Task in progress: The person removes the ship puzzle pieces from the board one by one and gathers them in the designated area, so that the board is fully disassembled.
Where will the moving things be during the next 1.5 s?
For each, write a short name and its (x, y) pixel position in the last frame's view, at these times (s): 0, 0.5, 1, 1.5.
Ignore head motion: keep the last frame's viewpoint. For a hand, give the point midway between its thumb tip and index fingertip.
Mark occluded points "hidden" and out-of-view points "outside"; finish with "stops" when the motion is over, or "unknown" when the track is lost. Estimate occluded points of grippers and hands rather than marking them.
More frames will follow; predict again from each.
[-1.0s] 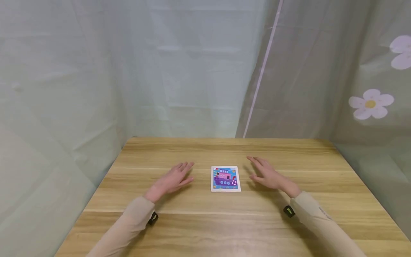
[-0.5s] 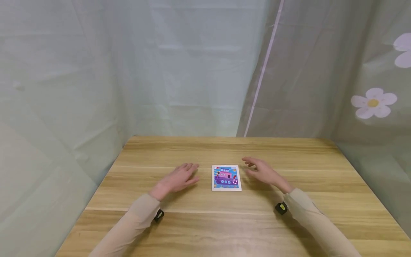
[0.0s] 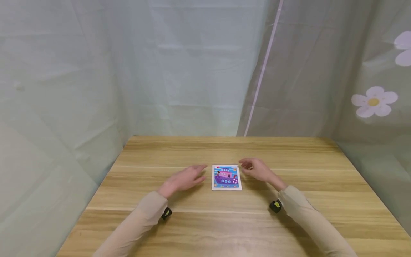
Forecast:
left hand: (199, 172) (208, 174) (215, 178) (218, 180)
right hand: (234, 167) (230, 170) (228, 171) (227, 173)

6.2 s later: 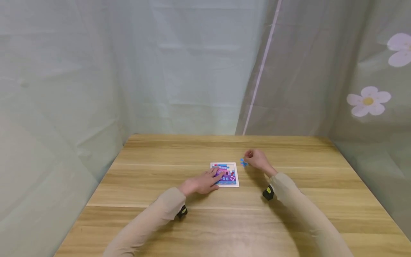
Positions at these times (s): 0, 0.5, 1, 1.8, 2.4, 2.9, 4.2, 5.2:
blue puzzle piece with white lettering: (223, 167) (223, 167) (223, 167) (222, 166) (222, 166) (222, 166) (239, 162) (249, 157)
right hand: (238, 159) (230, 160) (222, 167) (220, 169) (220, 167) (219, 165) (236, 159) (247, 154)

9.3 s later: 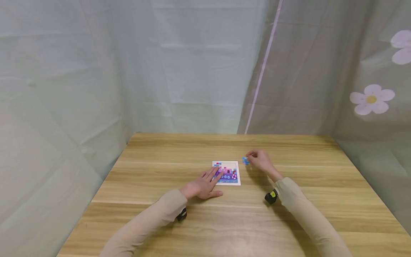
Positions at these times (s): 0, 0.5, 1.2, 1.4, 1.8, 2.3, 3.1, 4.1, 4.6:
right hand: (241, 157) (234, 159) (227, 164) (226, 165) (225, 164) (218, 164) (214, 165) stops

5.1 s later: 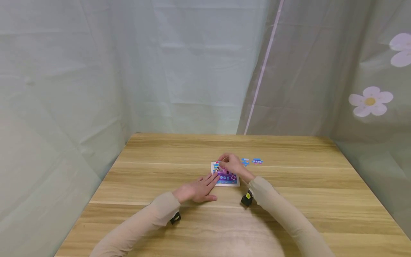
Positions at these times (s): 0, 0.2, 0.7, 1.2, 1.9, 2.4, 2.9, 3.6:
blue corner puzzle piece with red logo: (217, 166) (218, 165) (223, 165) (228, 164) (237, 161) (244, 160) (248, 159) (257, 158)
right hand: (212, 163) (214, 162) (219, 162) (223, 160) (232, 158) (240, 157) (244, 156) (254, 155)

